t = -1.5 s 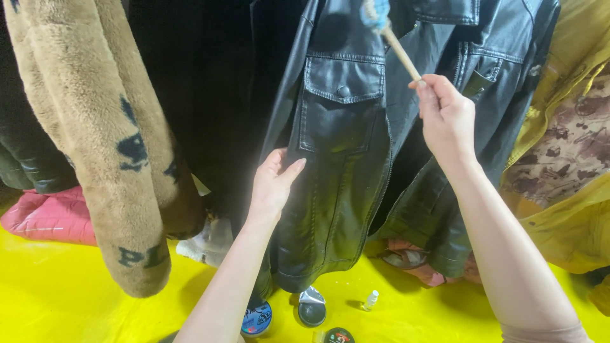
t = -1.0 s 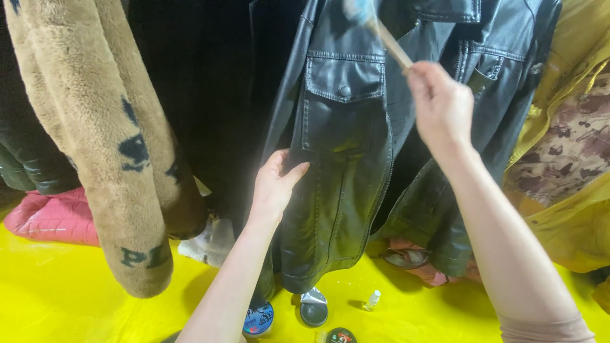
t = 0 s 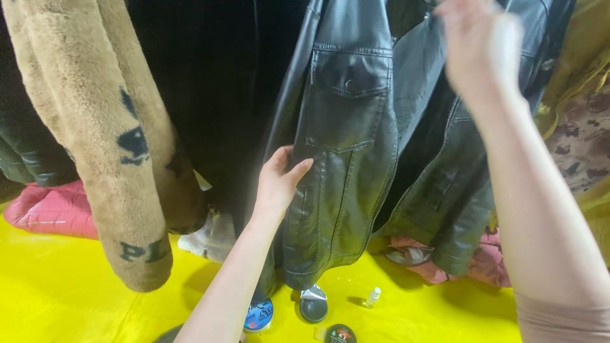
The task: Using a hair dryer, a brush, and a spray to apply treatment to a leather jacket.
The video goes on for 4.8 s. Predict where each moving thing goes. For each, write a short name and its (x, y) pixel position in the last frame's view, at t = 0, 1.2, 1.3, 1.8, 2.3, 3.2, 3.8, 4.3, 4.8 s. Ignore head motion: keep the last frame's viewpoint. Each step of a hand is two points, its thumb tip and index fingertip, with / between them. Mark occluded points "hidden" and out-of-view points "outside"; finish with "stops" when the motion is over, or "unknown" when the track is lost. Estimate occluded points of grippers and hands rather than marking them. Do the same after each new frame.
wooden-handled brush with blue head: hidden (370, 132) (390, 105) (363, 247) (344, 301) (346, 312) (496, 58) (457, 29) (435, 23)
left hand: (312, 160)/(296, 147) (302, 169)/(301, 161) (305, 171)/(300, 161) (307, 191)/(289, 176) (305, 219)/(284, 196) (325, 332)/(297, 288) (325, 332)/(296, 288) (320, 319)/(310, 287) (305, 229)/(268, 199)
right hand: (452, 2)/(439, 12) (398, 165)/(400, 160) (411, 148)/(408, 146) (394, 274)/(385, 270) (367, 320)/(366, 312) (368, 334)/(364, 327) (502, 77)/(483, 72) (465, 45)/(451, 42) (488, 9)/(477, 45)

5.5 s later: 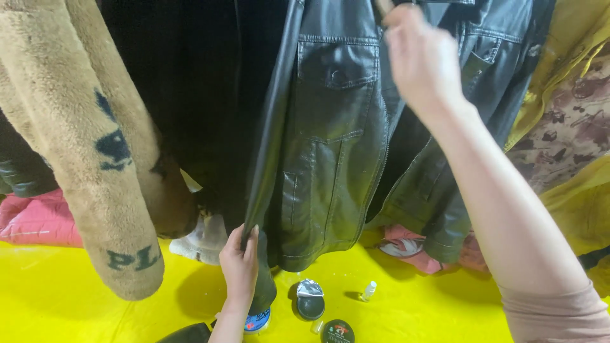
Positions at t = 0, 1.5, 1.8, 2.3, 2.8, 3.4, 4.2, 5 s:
wooden-handled brush with blue head: (384, 7) (369, 36) (393, 30) (420, 34) (404, 28) (362, 75) (378, 119) (328, 205)
left hand: (257, 232)/(254, 225) (249, 240)/(245, 235) (254, 237)/(231, 221) (320, 165)/(288, 128) (301, 138)/(279, 123) (297, 154)/(291, 157) (292, 189)/(286, 175) (244, 172)/(277, 171)
right hand: (396, 30)/(391, 21) (392, 77)/(390, 69) (407, 70)/(409, 63) (430, 73)/(433, 67) (407, 72)/(405, 63) (392, 114)/(390, 107) (398, 153)/(399, 148) (362, 210)/(360, 208)

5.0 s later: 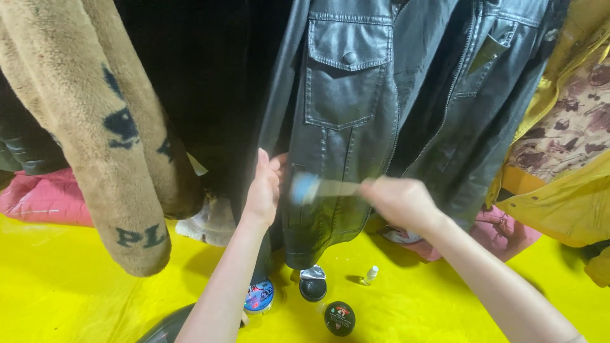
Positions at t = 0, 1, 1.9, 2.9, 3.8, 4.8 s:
wooden-handled brush with blue head: (334, 189) (345, 216) (328, 235) (378, 192) (355, 234) (322, 274)
left hand: (252, 154)/(284, 154) (295, 184)/(281, 175) (247, 179)/(284, 180) (274, 212)/(268, 212) (280, 251)/(268, 257) (323, 309)/(294, 267)
right hand: (367, 194)/(366, 193) (373, 220)/(373, 220) (358, 223)/(357, 223) (406, 206)/(399, 203) (375, 261)/(372, 254) (341, 283)/(335, 277)

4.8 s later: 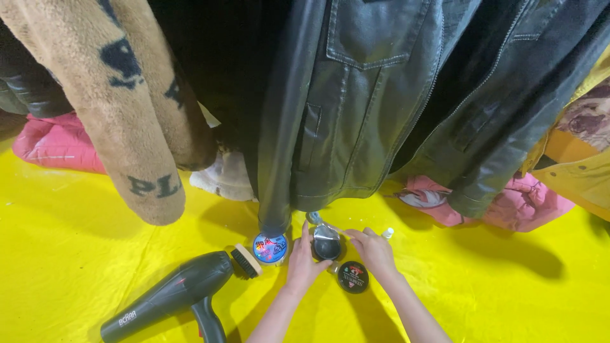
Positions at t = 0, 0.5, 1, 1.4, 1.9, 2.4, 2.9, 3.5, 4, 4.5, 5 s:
wooden-handled brush with blue head: (334, 229) (334, 215) (344, 235) (479, 15) outside outside outside outside outside outside outside
left hand: (334, 261)/(307, 220) (332, 264)/(302, 223) (319, 270)/(301, 222) (320, 257)/(311, 225) (311, 232)/(308, 219) (352, 84)/(316, 35) (323, 91)/(311, 78) (326, 106)/(315, 93) (326, 104)/(317, 94) (329, 107)/(320, 98) (329, 107)/(321, 100)
right hand: (352, 238)/(347, 233) (353, 227)/(347, 221) (363, 249)/(360, 237) (504, 78)/(505, 67) outside outside outside outside outside outside outside

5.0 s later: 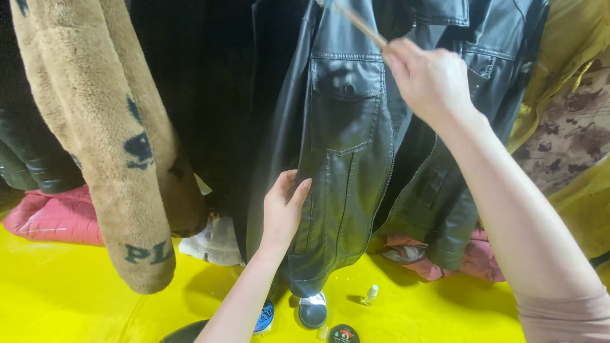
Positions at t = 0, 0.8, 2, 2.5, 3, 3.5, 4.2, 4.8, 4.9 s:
wooden-handled brush with blue head: (358, 23) (436, 32) (423, 50) (412, 56) (347, 150) (365, 140) (371, 118) (365, 116) (364, 116)
left hand: (309, 180)/(302, 174) (313, 190)/(298, 178) (290, 187)/(277, 179) (290, 189)/(278, 180) (299, 207)/(291, 202) (293, 213)/(289, 210) (299, 219)/(297, 214) (246, 210)/(249, 207) (242, 217)/(245, 213)
right hand: (389, 53)/(390, 55) (443, 63)/(447, 69) (437, 83)/(442, 90) (440, 87)/(432, 95) (391, 158)/(389, 156) (399, 162)/(399, 156) (392, 153)/(395, 151) (394, 147)/(389, 148) (393, 145)/(390, 146)

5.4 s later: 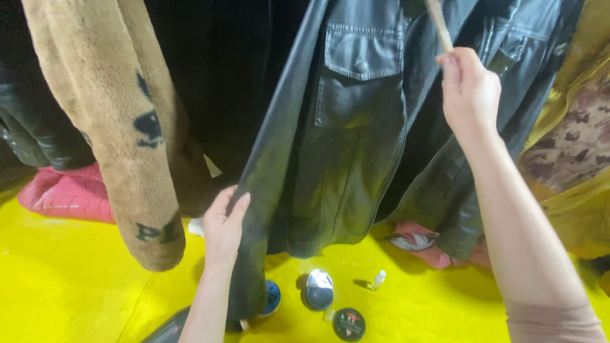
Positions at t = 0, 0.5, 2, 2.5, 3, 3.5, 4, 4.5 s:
wooden-handled brush with blue head: (440, 24) (413, 159) (394, 337) (394, 337) (394, 337) (394, 337) (394, 337) (410, 304)
small white spray bottle: (377, 279) (377, 279) (422, 243) (411, 259) (403, 271) (396, 280) (396, 291) (396, 291)
left hand: (249, 195)/(245, 189) (274, 240)/(262, 221) (318, 340)/(311, 338) (316, 334)/(309, 332) (316, 333)/(310, 329) (317, 331)/(312, 329) (314, 333)/(310, 330) (316, 322)/(312, 324)
right hand: (447, 59)/(441, 60) (426, 193)/(421, 195) (417, 239)/(415, 221) unknown

